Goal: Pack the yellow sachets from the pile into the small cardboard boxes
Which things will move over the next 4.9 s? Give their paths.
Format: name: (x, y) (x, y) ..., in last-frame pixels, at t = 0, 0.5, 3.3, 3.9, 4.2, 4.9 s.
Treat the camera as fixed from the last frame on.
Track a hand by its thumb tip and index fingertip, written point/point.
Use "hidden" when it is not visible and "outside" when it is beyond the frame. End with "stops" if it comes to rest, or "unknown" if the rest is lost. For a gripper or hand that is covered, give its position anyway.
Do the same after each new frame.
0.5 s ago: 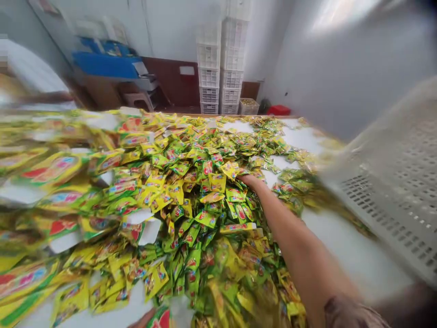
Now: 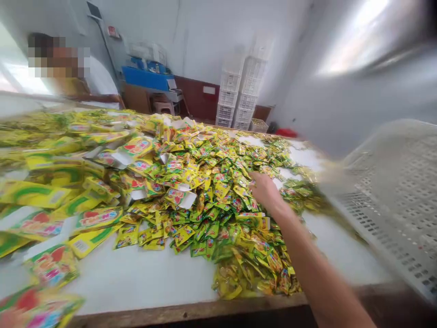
bunch of yellow and green sachets: hidden hidden (163, 269) (160, 252) (164, 250) (164, 250)
right hand: (251, 188)/(248, 180) (209, 264)/(204, 251) (165, 267)/(165, 266) (170, 239)/(176, 241) (173, 241)/(175, 243) (160, 253)/(161, 251)

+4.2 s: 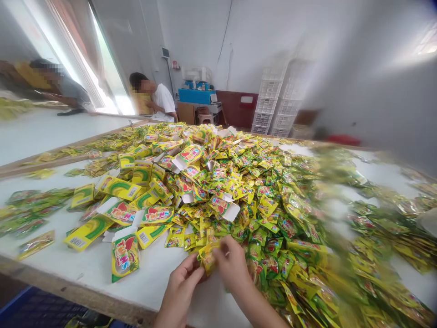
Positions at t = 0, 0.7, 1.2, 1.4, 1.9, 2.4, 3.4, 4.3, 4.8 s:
small yellow cardboard box: (124, 254) (125, 245) (217, 268) (220, 279) (217, 307) (216, 302) (209, 310) (210, 308) hidden
bunch of yellow and green sachets: (208, 257) (209, 257) (223, 259) (220, 274) hidden hidden hidden hidden hidden
left hand: (207, 263)/(207, 249) (133, 245)/(96, 236) (219, 277)/(208, 249) (224, 287)/(219, 260) (223, 306)/(222, 298) (210, 293)/(217, 280) (204, 306)/(212, 298) (204, 311)/(216, 304) unknown
right hand: (217, 249)/(219, 252) (206, 259)/(206, 257) (223, 263)/(217, 261) (227, 280)/(221, 283) (215, 304)/(213, 310) (216, 295)/(213, 288) (219, 306)/(212, 303) (219, 318)/(209, 311) (279, 325)/(273, 318)

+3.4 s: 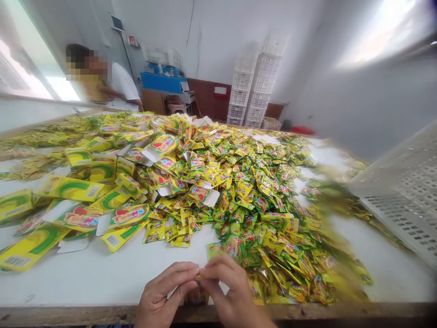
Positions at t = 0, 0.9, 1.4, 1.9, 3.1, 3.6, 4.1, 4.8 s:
small yellow cardboard box: (203, 195) (203, 195) (203, 195) (203, 195) (203, 195) (203, 195) (203, 193) (213, 265)
bunch of yellow and green sachets: hidden hidden (249, 285) (242, 277) (231, 264) (221, 259) (219, 257) (216, 254)
right hand: (207, 278)/(200, 277) (208, 289)/(198, 285) (258, 281)/(253, 277) (243, 280)/(237, 276) (240, 264)/(232, 243) (226, 265)/(223, 261) unknown

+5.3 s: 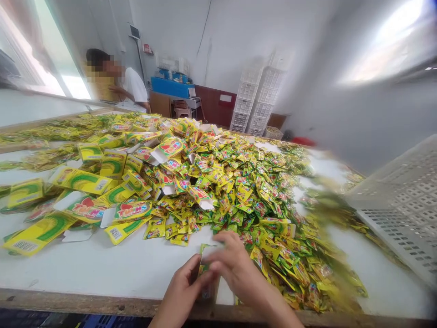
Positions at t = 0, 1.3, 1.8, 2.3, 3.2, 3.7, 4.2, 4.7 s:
small yellow cardboard box: (201, 197) (201, 197) (201, 197) (201, 197) (208, 250) (215, 264) (208, 273) (201, 284)
bunch of yellow and green sachets: hidden hidden (231, 254) (207, 255) (224, 237) (222, 247) hidden hidden
left hand: (211, 266)/(214, 265) (207, 289)/(222, 275) unknown
right hand: (215, 262)/(212, 263) (242, 277)/(236, 259) (241, 243)/(236, 247) (214, 261)/(209, 261) (225, 235)/(225, 240) (224, 252)/(217, 247) unknown

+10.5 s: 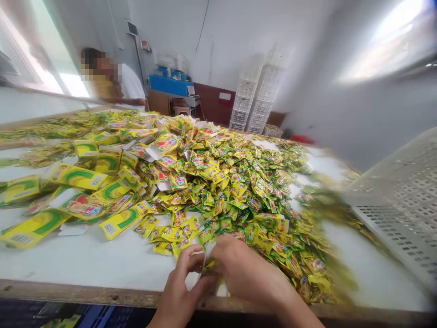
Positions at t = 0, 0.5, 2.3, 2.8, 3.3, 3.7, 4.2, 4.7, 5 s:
small yellow cardboard box: (124, 220) (124, 220) (124, 220) (124, 220) (124, 220) (127, 218) (130, 238) (197, 264) (195, 270)
bunch of yellow and green sachets: hidden hidden (202, 244) (201, 249) (181, 254) (185, 256) (203, 237) (202, 245) (203, 253)
left hand: (212, 274)/(211, 253) (213, 273)/(216, 271) unknown
right hand: (224, 269)/(215, 267) (215, 274)/(211, 270) (215, 245)/(197, 243) (216, 254)/(196, 245) (188, 261)/(181, 250) (185, 267)/(183, 244) (200, 243)/(200, 234) (210, 247)/(199, 245) (206, 250)/(201, 249)

